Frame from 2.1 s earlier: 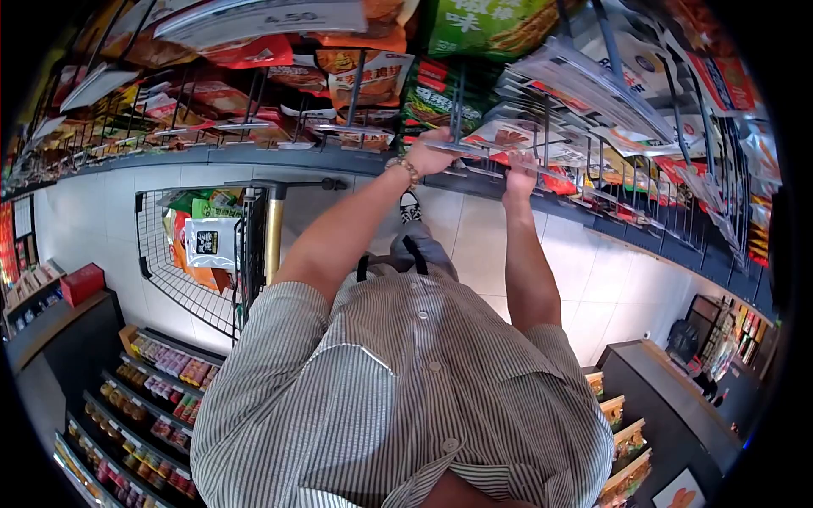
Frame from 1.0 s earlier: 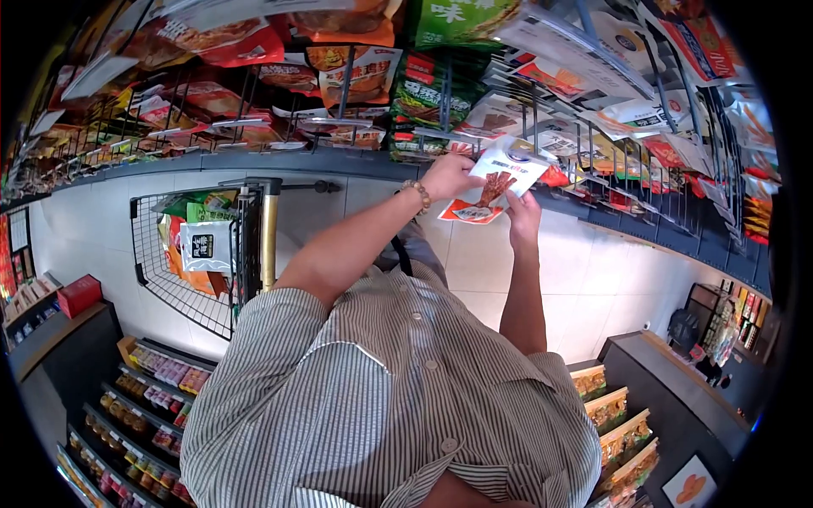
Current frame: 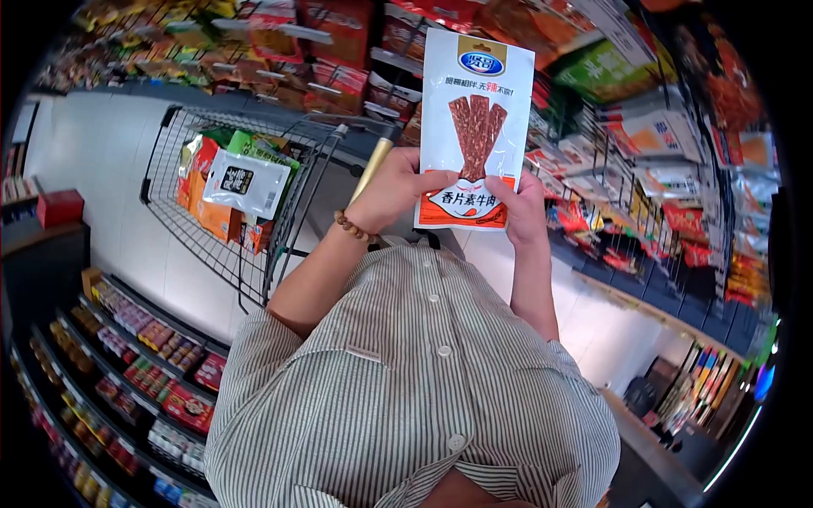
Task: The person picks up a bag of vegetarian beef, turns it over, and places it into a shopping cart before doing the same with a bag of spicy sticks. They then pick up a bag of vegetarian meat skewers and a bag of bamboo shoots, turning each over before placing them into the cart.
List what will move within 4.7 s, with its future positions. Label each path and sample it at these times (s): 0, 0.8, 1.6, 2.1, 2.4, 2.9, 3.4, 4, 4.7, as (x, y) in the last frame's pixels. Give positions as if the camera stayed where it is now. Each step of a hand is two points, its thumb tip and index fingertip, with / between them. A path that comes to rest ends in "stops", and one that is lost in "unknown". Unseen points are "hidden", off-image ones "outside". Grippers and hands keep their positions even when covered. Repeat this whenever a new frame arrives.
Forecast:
white and orange vegetarian beef bag: (475, 131) (430, 99) (349, 105) (366, 105) (370, 94) (355, 97) stops
left hand: (454, 178)/(457, 172) (369, 158)/(358, 124) (345, 156)/(355, 131) (358, 175)/(367, 143) (374, 200)/(377, 162) (372, 217)/(368, 159) (373, 219)/(369, 165) stops
right hand: (489, 180)/(486, 167) (445, 150)/(447, 141) (419, 166)/(428, 124) (424, 179)/(422, 157) (427, 167)/(426, 147) (410, 194)/(411, 150) (409, 199)/(410, 151) stops

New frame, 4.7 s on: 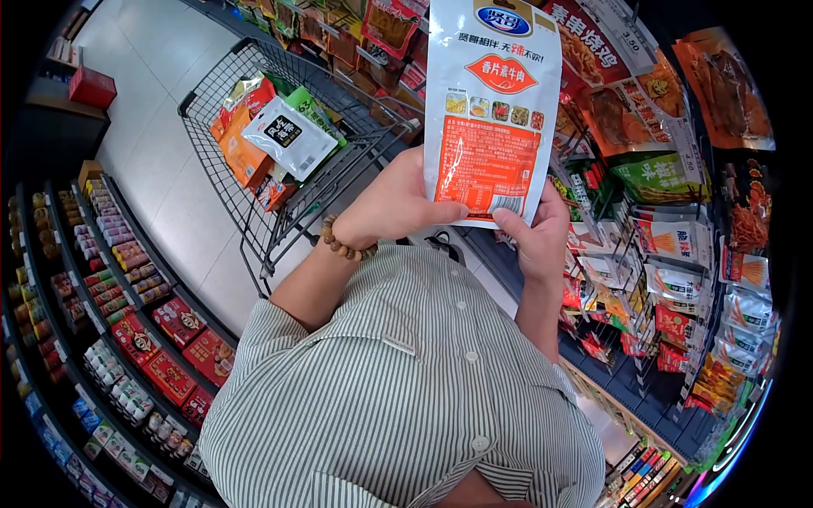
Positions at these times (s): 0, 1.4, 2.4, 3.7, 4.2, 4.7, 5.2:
white and orange vegetarian beef bag: (494, 109) (495, 111) (499, 108) (497, 111) (494, 110) (501, 118) (503, 125)

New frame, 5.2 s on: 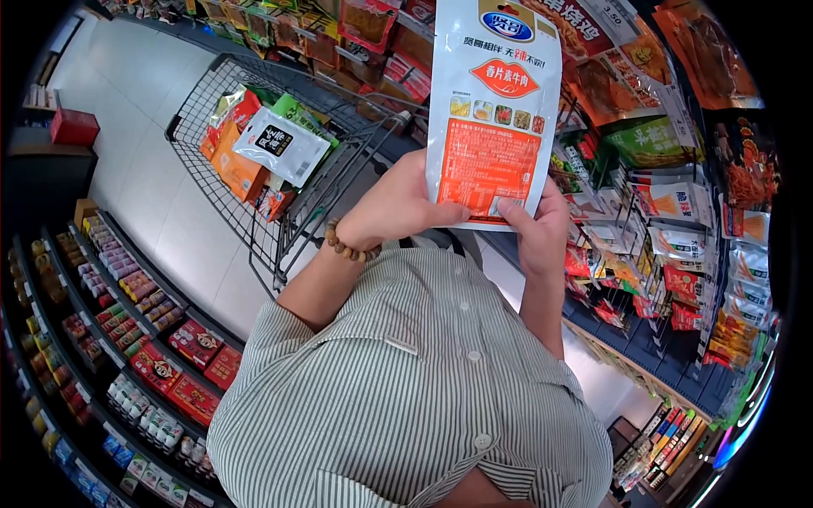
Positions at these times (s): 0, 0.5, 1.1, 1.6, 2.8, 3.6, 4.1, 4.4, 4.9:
white and orange vegetarian beef bag: (498, 112) (511, 105) (572, 131) (575, 166) (392, 122) (285, 131) (298, 109) (300, 113) (312, 112)
left hand: (471, 218)/(481, 175) (483, 214)/(495, 168) (547, 227)/(556, 183) (566, 235)/(562, 214) (388, 181)/(374, 167) (289, 151)/(286, 150) (295, 157)/(304, 156) (313, 136)/(315, 135) (415, 102)/(413, 81)
right hand: (503, 202)/(509, 171) (517, 198)/(524, 166) (569, 211)/(573, 183) (582, 240)/(580, 205) (414, 154)/(409, 146) (308, 149)/(317, 141) (320, 131)/(321, 111) (428, 142)/(433, 128) (549, 194)/(554, 197)

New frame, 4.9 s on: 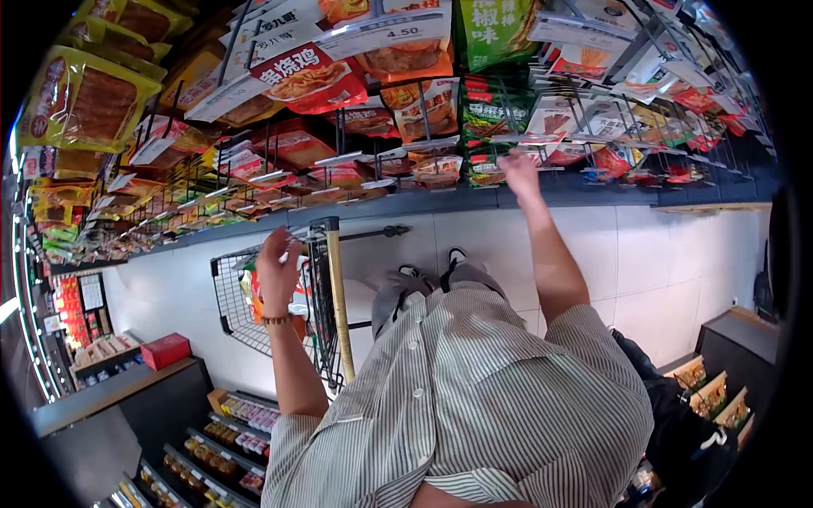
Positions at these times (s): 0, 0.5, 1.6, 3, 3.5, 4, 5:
green spicy sticks bag: (495, 116) (495, 116) (510, 200) (487, 139) stops
left hand: (298, 245)/(287, 231) (446, 206)/(441, 187) (499, 224)/(497, 211) (472, 234)/(463, 193) (477, 233)/(469, 190) unknown
right hand: (497, 159)/(509, 153) (502, 141)/(512, 140) (531, 207)/(526, 201) (520, 195)/(518, 170) (537, 192)/(525, 172) stops

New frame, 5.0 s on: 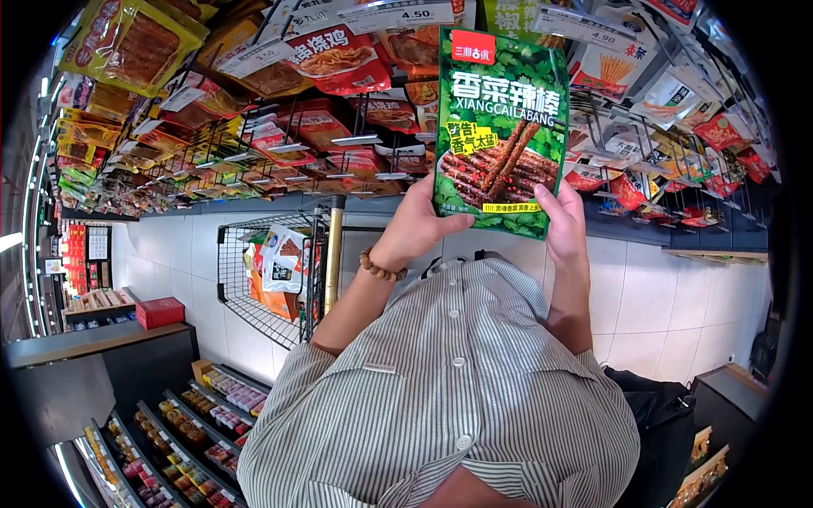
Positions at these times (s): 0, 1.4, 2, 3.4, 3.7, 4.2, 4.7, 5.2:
green spicy sticks bag: (500, 132) (485, 145) (483, 133) (454, 139) (463, 145) (467, 148) (477, 138) (480, 136)
left hand: (474, 222)/(471, 180) (460, 223)/(457, 187) (463, 222)/(457, 183) (436, 190)/(444, 171) (442, 201)/(446, 178) (449, 210)/(448, 179) (459, 231)/(455, 193) (460, 230)/(458, 194)
right hand: (537, 187)/(528, 170) (514, 181)/(504, 172) (520, 176)/(511, 167) (499, 190)/(502, 155) (498, 200)/(500, 169) (500, 203)/(504, 174) (508, 196)/(511, 169) (510, 195)/(515, 167)

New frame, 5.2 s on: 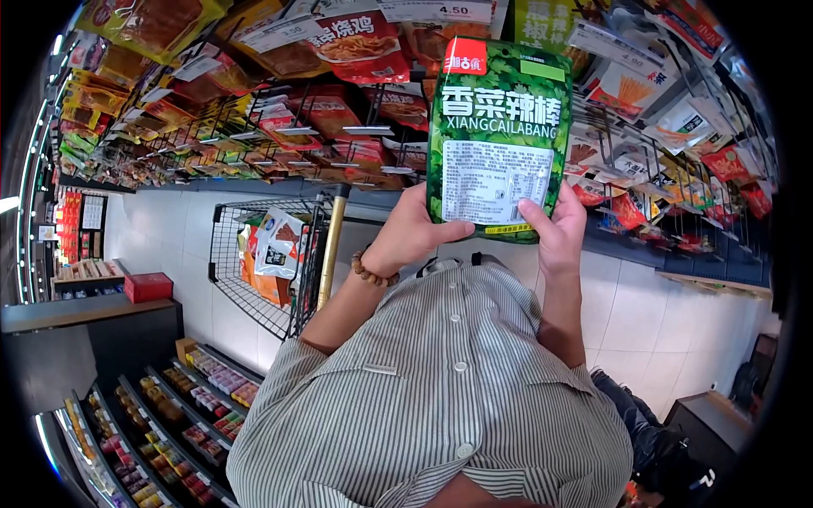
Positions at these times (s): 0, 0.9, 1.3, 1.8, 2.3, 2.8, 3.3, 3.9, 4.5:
green spicy sticks bag: (499, 140) (490, 134) (492, 136) (495, 139) (494, 139) (494, 140) (493, 141) (488, 143) (480, 145)
left hand: (471, 230)/(472, 195) (464, 230)/(466, 195) (464, 232)/(466, 197) (465, 236)/(467, 202) (466, 236)/(466, 201) (465, 237)/(466, 203) (464, 236)/(466, 203) (463, 241)/(464, 208) (460, 242)/(459, 208)
right hand: (523, 202)/(530, 175) (514, 216)/(522, 177) unknown

